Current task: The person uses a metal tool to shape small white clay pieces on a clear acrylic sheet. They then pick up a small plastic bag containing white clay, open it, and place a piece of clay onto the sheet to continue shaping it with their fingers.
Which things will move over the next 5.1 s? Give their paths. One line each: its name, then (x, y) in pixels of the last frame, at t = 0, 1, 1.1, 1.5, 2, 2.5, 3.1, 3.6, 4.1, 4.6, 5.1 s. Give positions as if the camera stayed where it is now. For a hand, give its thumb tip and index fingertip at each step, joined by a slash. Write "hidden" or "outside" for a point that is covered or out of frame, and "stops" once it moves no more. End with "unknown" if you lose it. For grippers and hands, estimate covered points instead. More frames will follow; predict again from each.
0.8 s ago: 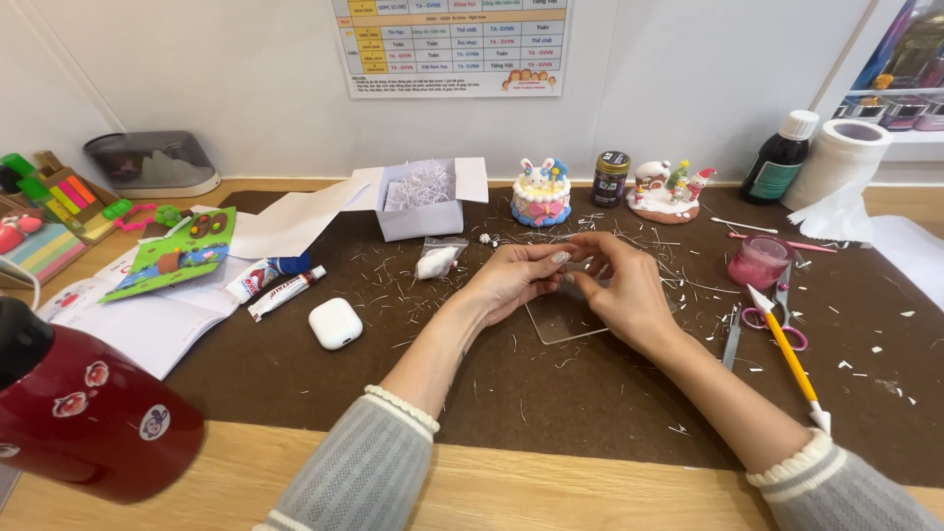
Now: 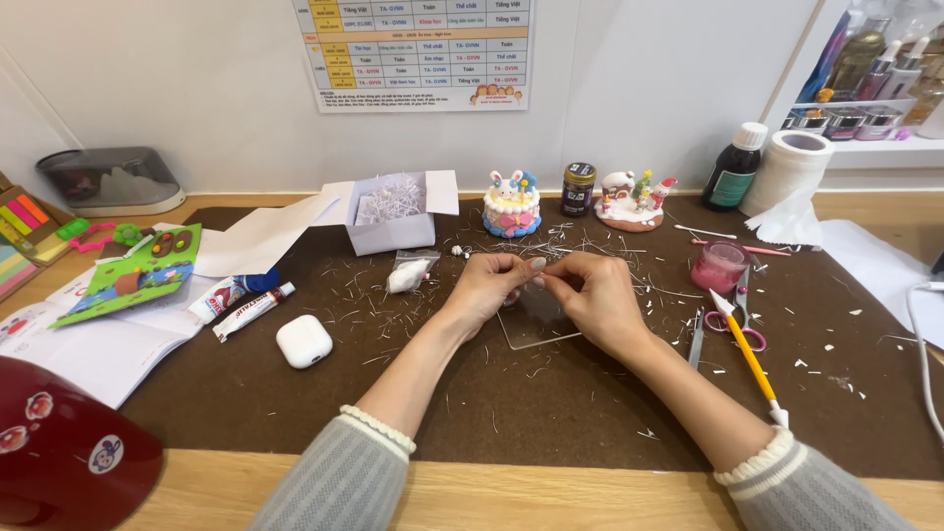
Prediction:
left hand: (543, 259)/(538, 278) (543, 275)/(546, 280) (545, 273)/(547, 282) (535, 264)/(537, 276) (547, 279)/(548, 282) (549, 287)/(550, 290) (536, 277)/(539, 284) (550, 281)/(550, 287) (545, 281)/(541, 290) (536, 266)/(539, 282) (546, 277)/(544, 292)

